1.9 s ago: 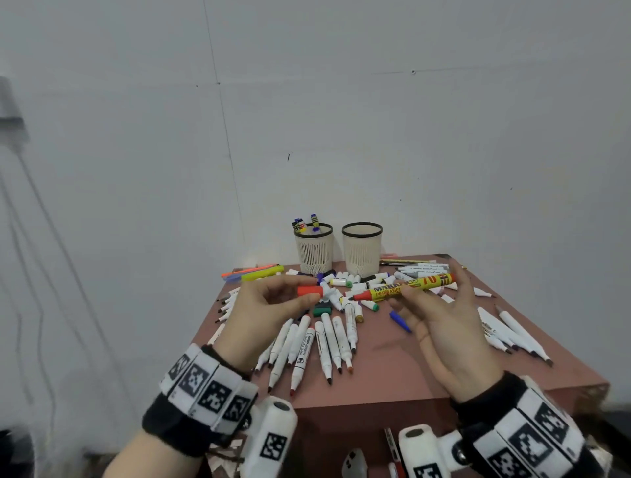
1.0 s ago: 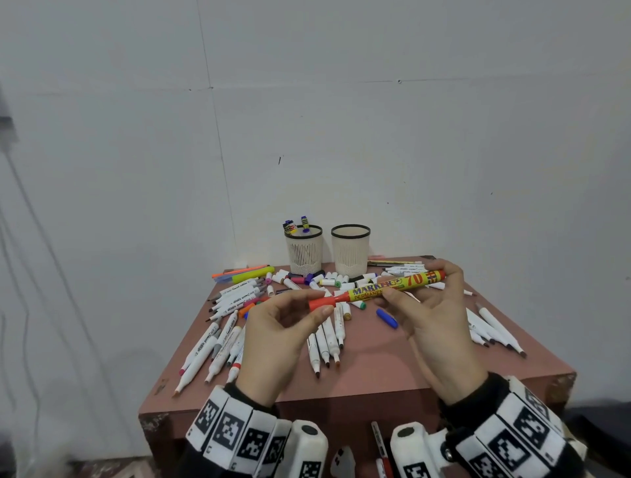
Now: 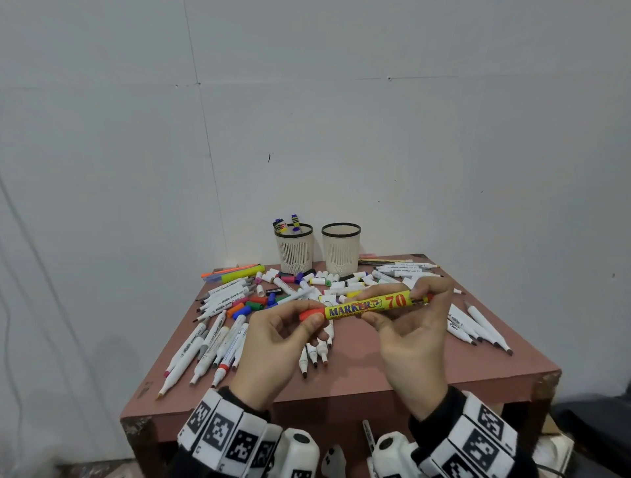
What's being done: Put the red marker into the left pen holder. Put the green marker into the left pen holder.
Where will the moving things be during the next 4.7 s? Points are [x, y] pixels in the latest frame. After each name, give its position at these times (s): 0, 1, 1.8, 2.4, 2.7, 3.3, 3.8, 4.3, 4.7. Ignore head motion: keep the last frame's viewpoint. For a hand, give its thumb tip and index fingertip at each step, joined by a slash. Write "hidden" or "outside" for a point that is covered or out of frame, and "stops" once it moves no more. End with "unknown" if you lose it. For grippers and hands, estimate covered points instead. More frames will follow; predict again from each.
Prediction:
yellow-labelled red marker: [375, 305] [349, 275] [314, 217] [273, 191] [276, 186] [283, 206] [294, 230] stops
red marker cap: [313, 315] [305, 298] [284, 262] [282, 229] [291, 217] [292, 229] hidden hidden hidden
white marker with green end: hidden hidden hidden [451, 321] [451, 321] [451, 321] [422, 303] [378, 277] [367, 287]
left hand: [318, 314]/[326, 309] [309, 293]/[310, 277] [313, 232]/[313, 221] [278, 195]/[273, 162] [277, 188]/[270, 161] [282, 205]/[280, 186] [293, 226]/[292, 220] [283, 253]/[291, 245] [279, 294]/[281, 292]
right hand: [364, 311]/[410, 290] [363, 276]/[364, 255] [365, 234]/[357, 208] [442, 294]/[418, 307] [441, 305]/[420, 313] [424, 318]/[413, 316] [397, 300]/[384, 298] [383, 265]/[386, 257] [380, 281]/[381, 279]

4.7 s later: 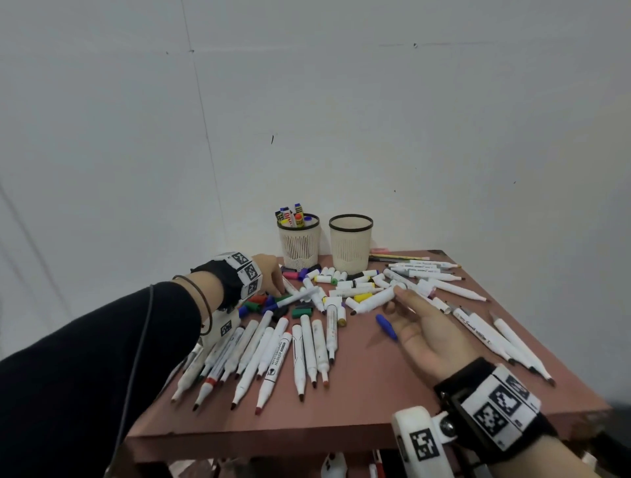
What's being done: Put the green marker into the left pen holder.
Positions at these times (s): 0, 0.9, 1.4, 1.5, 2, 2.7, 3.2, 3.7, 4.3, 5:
white marker with green end: [378, 300] [380, 308] [381, 308] [380, 308] [382, 303] [376, 309] [364, 339] [367, 340] [370, 356] [353, 323]
green marker cap: [252, 306] [252, 306] [261, 305] [262, 300] [281, 276] [308, 329] [309, 349] [294, 342] [293, 362] [288, 337]
left hand: [279, 294]/[281, 291] [247, 303]/[252, 296] [259, 309]/[260, 302] [261, 303]/[260, 295] [287, 282]/[283, 267] [312, 336]/[310, 314] [315, 358]/[313, 337] [315, 350]/[315, 322] [312, 362]/[325, 350] [306, 343]/[317, 325]
right hand: [393, 289]/[394, 286] [398, 297]/[398, 290] [398, 298]/[401, 292] [399, 298]/[400, 291] [400, 296]/[402, 284] [405, 304]/[410, 280] [391, 341]/[396, 303] [365, 352]/[393, 313] [362, 355]/[406, 351] [345, 332]/[376, 320]

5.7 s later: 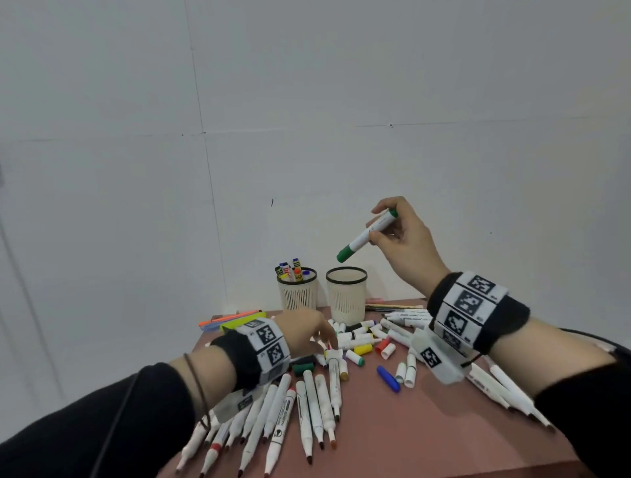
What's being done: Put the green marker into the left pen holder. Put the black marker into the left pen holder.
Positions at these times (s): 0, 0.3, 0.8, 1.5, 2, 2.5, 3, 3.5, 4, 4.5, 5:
white marker with green end: [374, 230] [350, 234] [325, 245] [304, 271] [297, 275] hidden hidden hidden hidden hidden hidden
green marker cap: [345, 254] [331, 257] [314, 262] hidden hidden hidden hidden hidden hidden hidden hidden
white marker with black tip: [335, 386] [335, 385] [338, 365] [294, 312] [274, 346] [250, 345] [255, 343] [238, 335] [224, 335] [217, 335] [216, 337]
left hand: [326, 349]/[338, 345] [325, 363]/[341, 362] [331, 361]/[342, 350] [288, 305]/[287, 292] [255, 346]/[257, 339] [226, 344]/[225, 338] [236, 344]/[228, 329] [216, 338]/[212, 329] [199, 340]/[195, 332] [192, 340]/[187, 335] [189, 342]/[185, 339]
right hand: [373, 234]/[375, 214] [351, 235]/[349, 215] [331, 241]/[324, 230] [310, 270]/[302, 265] [317, 271]/[302, 258] [320, 327]/[308, 327] [310, 354]/[300, 354] [303, 357]/[298, 353] [286, 366]/[281, 364] [290, 340]/[285, 335] [317, 350]/[301, 358]

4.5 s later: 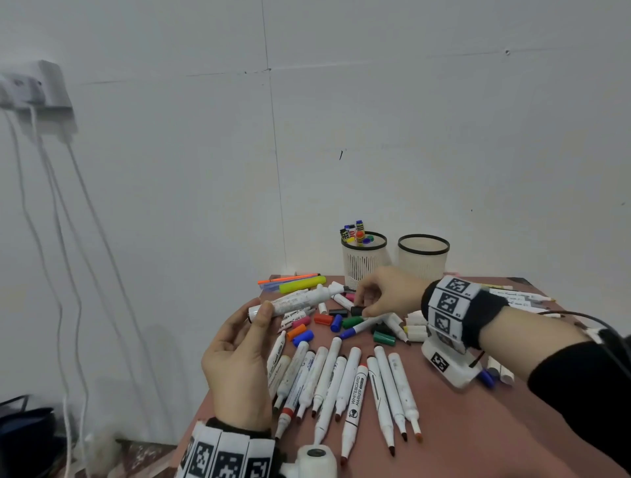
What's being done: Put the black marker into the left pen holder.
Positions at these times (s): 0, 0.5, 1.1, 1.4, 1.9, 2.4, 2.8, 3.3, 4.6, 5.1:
white marker with black tip: [293, 303] [293, 305] [283, 310] [288, 311] [286, 315] [278, 318] [275, 318] [319, 337] [464, 468] [452, 448]
black marker cap: [338, 311] [338, 311] [338, 311] [338, 311] [338, 311] [338, 312] [361, 275] [455, 283] [529, 429] [539, 429]
left hand: [264, 305]/[258, 298] [263, 308]/[258, 304] [252, 316]/[250, 309] [260, 315]/[257, 309] [256, 319]/[255, 315] [247, 322]/[247, 317] [242, 325]/[239, 319] [286, 338]/[282, 330] outside/[390, 400] [448, 457]/[438, 415]
right hand: [361, 312]/[354, 306] [391, 326]/[370, 331] [389, 283]/[374, 280] [387, 291]/[376, 292] [385, 297]/[368, 298] [346, 309]/[330, 312] [368, 278]/[350, 271] [465, 292]/[457, 275] [532, 450]/[525, 406] [531, 434]/[521, 417]

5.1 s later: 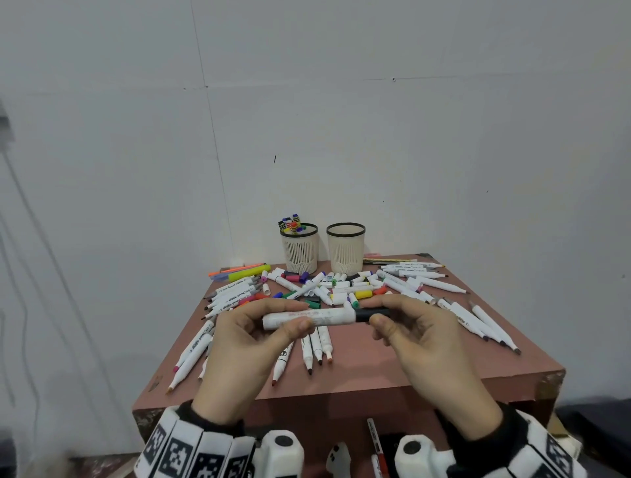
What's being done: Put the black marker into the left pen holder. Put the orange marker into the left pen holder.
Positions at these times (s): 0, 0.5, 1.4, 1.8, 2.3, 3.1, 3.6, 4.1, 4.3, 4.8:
white marker with black tip: [310, 318] [303, 311] [350, 208] [336, 188] [318, 200] [312, 225] stops
black marker cap: [372, 314] [356, 315] [338, 226] [322, 201] [308, 206] hidden hidden hidden hidden hidden
white marker with orange end: [325, 340] [325, 340] [325, 340] [325, 340] [324, 317] [284, 233] [254, 220] [234, 254] [233, 261] [220, 268]
left hand: [310, 326]/[309, 310] [301, 319]/[295, 291] [325, 266]/[328, 250] [317, 310]/[330, 309] [317, 307]/[330, 308] [282, 233]/[284, 224] [237, 222]/[234, 211] [203, 260]/[203, 249] [201, 267]/[201, 257] [186, 276]/[186, 266]
right hand: [369, 319]/[359, 307] [361, 322]/[352, 311] [344, 220]/[341, 199] [334, 192]/[332, 162] [321, 197]/[313, 184] [314, 225]/[309, 221] [324, 236]/[314, 236] [383, 312]/[368, 303] [386, 320]/[371, 316] [336, 307]/[320, 295]

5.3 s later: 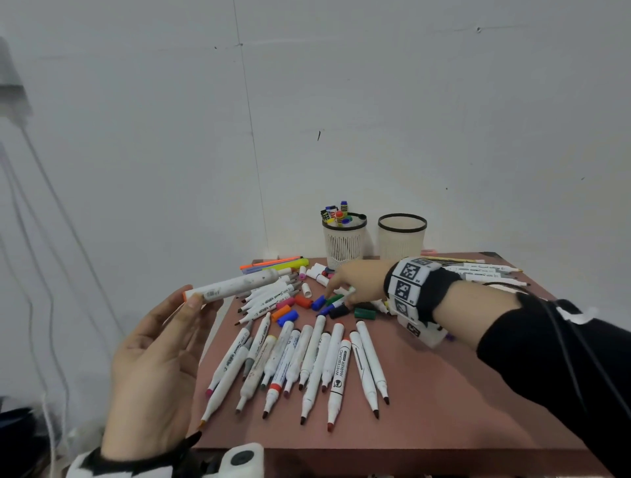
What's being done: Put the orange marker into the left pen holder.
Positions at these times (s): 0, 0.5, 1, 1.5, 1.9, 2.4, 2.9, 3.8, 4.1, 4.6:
white marker with orange end: [233, 286] [211, 289] [209, 286] [231, 291] [289, 318] [366, 352] [374, 361] [381, 363] [371, 369] [344, 252]
orange marker cap: [280, 312] [280, 312] [282, 312] [290, 289] [414, 329] [497, 366] [494, 373] [506, 385] [482, 391] [427, 276]
left hand: [192, 297]/[189, 285] [172, 305]/[168, 293] [169, 300]/[166, 290] [186, 305]/[186, 295] [248, 328]/[248, 313] [315, 356]/[310, 330] [321, 367]/[319, 344] [351, 372]/[348, 347] [333, 379]/[338, 360] [317, 252]/[311, 228]
right hand: [343, 301]/[324, 295] [293, 297]/[277, 299] [285, 307]/[281, 304] [293, 285]/[292, 286] [396, 310]/[390, 301] [458, 345]/[457, 324] [457, 353]/[454, 334] [456, 347]/[452, 339] [441, 347]/[423, 348] [405, 290]/[397, 265]

